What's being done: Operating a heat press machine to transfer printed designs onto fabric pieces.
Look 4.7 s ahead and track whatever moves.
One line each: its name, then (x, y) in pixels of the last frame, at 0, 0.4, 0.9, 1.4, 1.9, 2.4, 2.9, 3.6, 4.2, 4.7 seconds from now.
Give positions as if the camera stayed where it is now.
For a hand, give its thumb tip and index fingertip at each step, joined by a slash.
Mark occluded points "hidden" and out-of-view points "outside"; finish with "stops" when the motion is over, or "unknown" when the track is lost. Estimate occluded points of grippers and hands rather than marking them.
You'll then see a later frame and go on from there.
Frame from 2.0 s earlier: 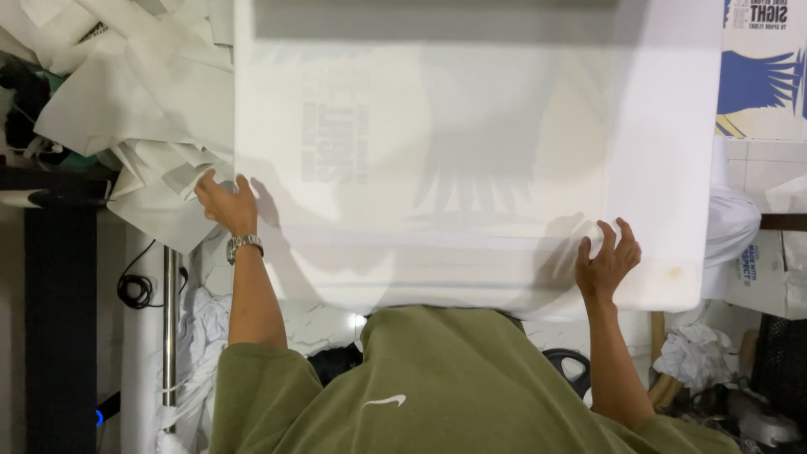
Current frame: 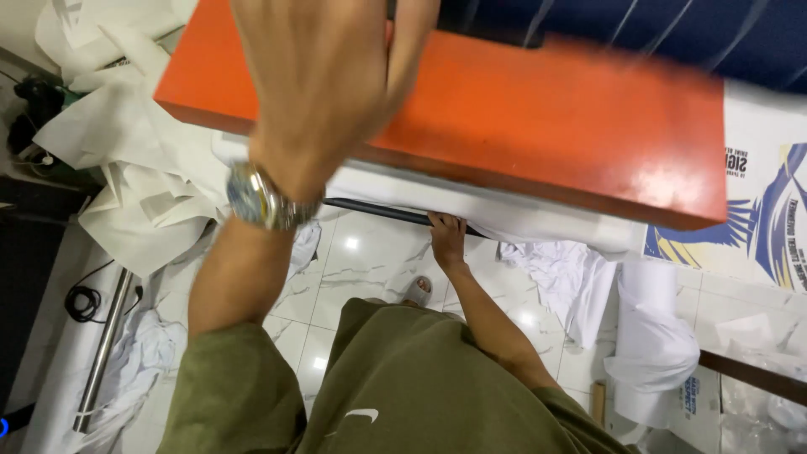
orange heat press lid with blue-wrapped handle: hidden (439, 70) (445, 39) (440, 66) (452, 52) (455, 94) (444, 116) (446, 110) (446, 94) (431, 88)
right hand: (434, 226)/(428, 211) (431, 233)/(423, 221) (477, 235)/(483, 195) unknown

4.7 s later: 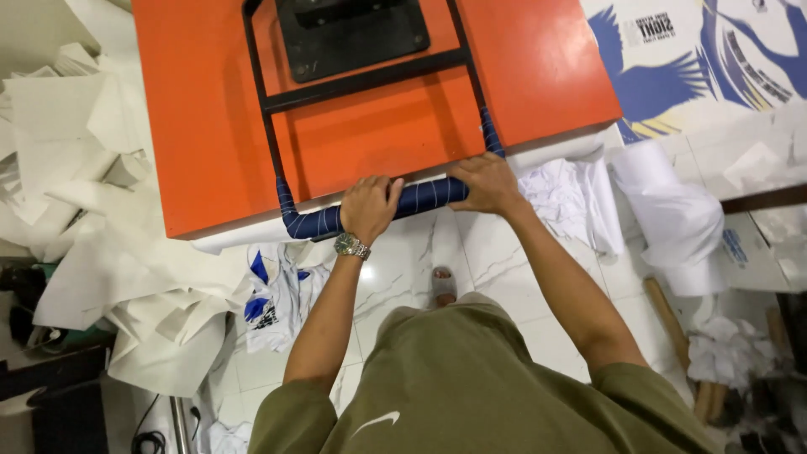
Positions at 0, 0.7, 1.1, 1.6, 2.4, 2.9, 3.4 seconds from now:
orange heat press lid with blue-wrapped handle: (366, 95) (265, 121) (285, 117) (281, 112) (308, 100) (361, 94) (366, 91)
left hand: (402, 184)/(388, 194) (367, 227)/(348, 207) (368, 225)/(346, 205) (370, 220)/(347, 202) (358, 207)/(345, 205) (351, 191)/(336, 202) (333, 190)/(320, 206)
right hand: (450, 206)/(450, 177) (421, 336)/(433, 327) outside (395, 430)/(397, 430) (429, 392)/(431, 393) (517, 362)/(514, 363) (544, 359)/(539, 361)

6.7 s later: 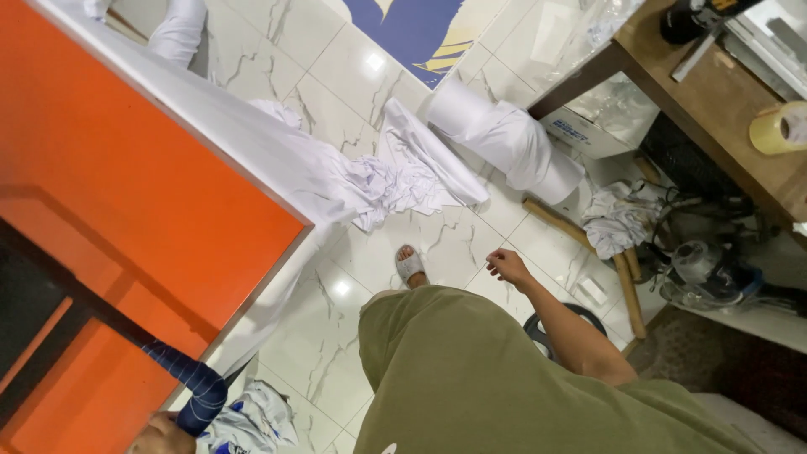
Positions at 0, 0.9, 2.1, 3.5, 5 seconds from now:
orange heat press lid with blue-wrapped handle: (107, 265) (101, 289) (25, 386) outside (15, 427)
left hand: (158, 405)/(168, 416) (153, 406)/(182, 400) (144, 438)/(144, 435) outside outside
right hand: (489, 257)/(486, 262) (463, 267)/(462, 269) (351, 339)/(344, 330) (182, 449)/(165, 420) outside/(156, 426)

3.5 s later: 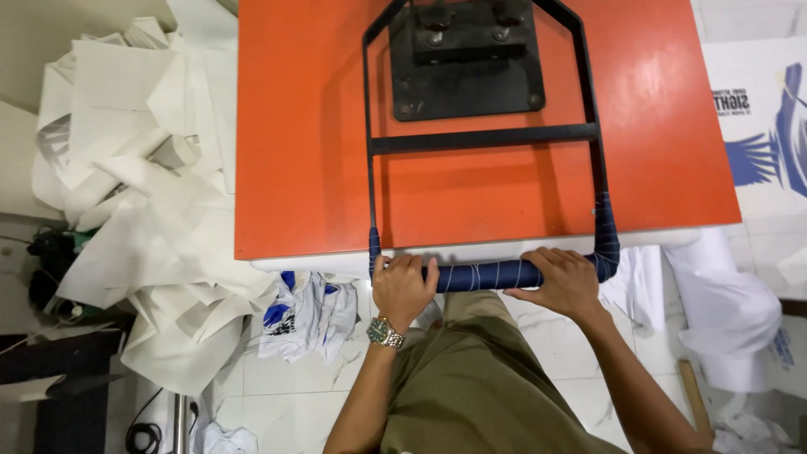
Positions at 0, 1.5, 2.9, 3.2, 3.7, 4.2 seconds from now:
orange heat press lid with blue-wrapped handle: (479, 132) (483, 170) (484, 171) (483, 173) (484, 180) (488, 244)
left hand: (435, 261)/(421, 270) (436, 261)/(420, 272) (432, 261)/(420, 271) (432, 261)/(420, 270) (435, 259)/(422, 269) (447, 276)/(419, 260)

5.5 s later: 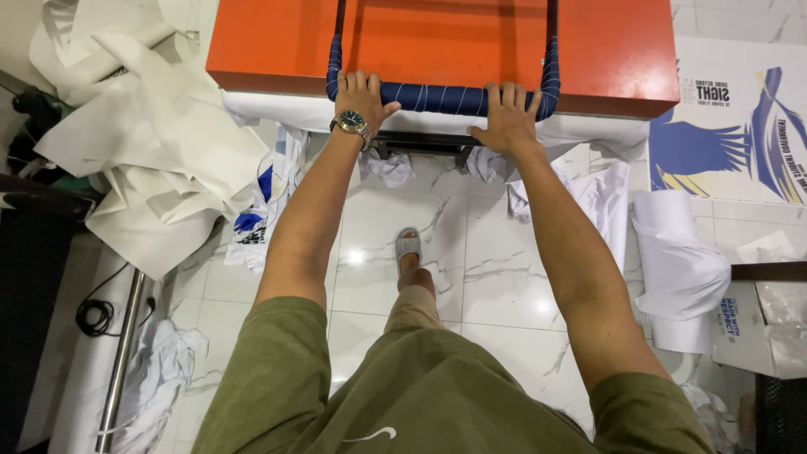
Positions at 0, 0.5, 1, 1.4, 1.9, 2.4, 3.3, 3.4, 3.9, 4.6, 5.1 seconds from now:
orange heat press lid with blue-wrapped handle: (441, 48) (443, 65) outside outside outside outside hidden hidden hidden hidden hidden
sliding padded press tray with black handle: hidden hidden hidden hidden hidden hidden (428, 103) (429, 120) (436, 197) (334, 135) (334, 135)
white transfer paper sheet: hidden hidden hidden hidden hidden hidden (392, 63) (392, 63) (392, 63) (396, 174) (372, 153)
left hand: (402, 102)/(370, 78) (399, 108)/(369, 81) (402, 72)/(382, 87) (401, 70)/(375, 95) (396, 26)/(368, 55) (416, 109)/(415, 111) (384, 188)/(382, 158) (383, 204)/(380, 174) (315, 248)/(323, 251) (217, 230)/(207, 229) (135, 161)/(128, 161)
right hand: (467, 129)/(488, 87) (467, 118)/(487, 92) (462, 117)/(492, 110) (467, 123)/(495, 109) (484, 91)/(515, 81) (502, 61)/(536, 51) (438, 194)/(435, 170) (435, 207)/(433, 182) (428, 295)/(429, 280) (454, 311)/(449, 304) (534, 254)/(548, 254)

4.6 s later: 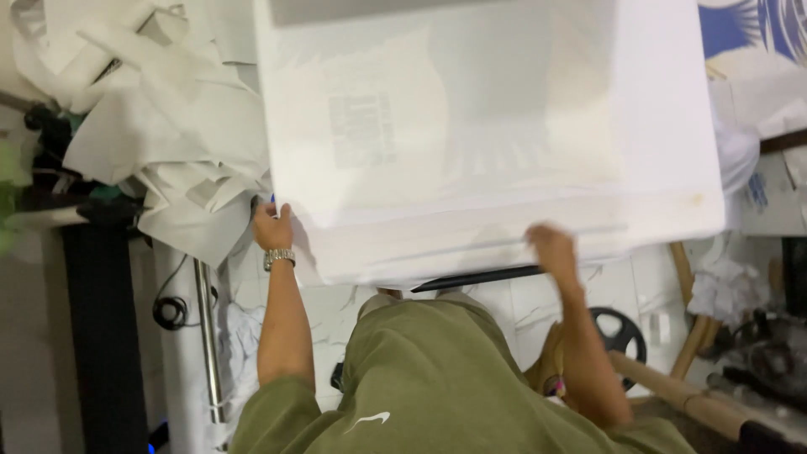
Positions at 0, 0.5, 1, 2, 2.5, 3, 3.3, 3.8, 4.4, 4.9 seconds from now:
white transfer paper sheet: (441, 113) (419, 95) (372, 79) outside outside stops
long white fabric with blue and yellow eagle print: (517, 208) (517, 208) (517, 208) (517, 208) (517, 208) (434, 64) (431, 70) (325, 109) (350, 134) (299, 136)
left hand: (285, 206)/(276, 207) (239, 141)/(234, 142) (54, 112)/(45, 113) outside (161, 17)/(140, 17) (273, 178)/(289, 181) (281, 187)/(272, 196) (154, 238)/(158, 236) (235, 218)/(249, 217) (222, 208)/(244, 207)
right hand: (536, 233)/(528, 228) (599, 164)/(614, 162) (285, 192)/(274, 118) unknown

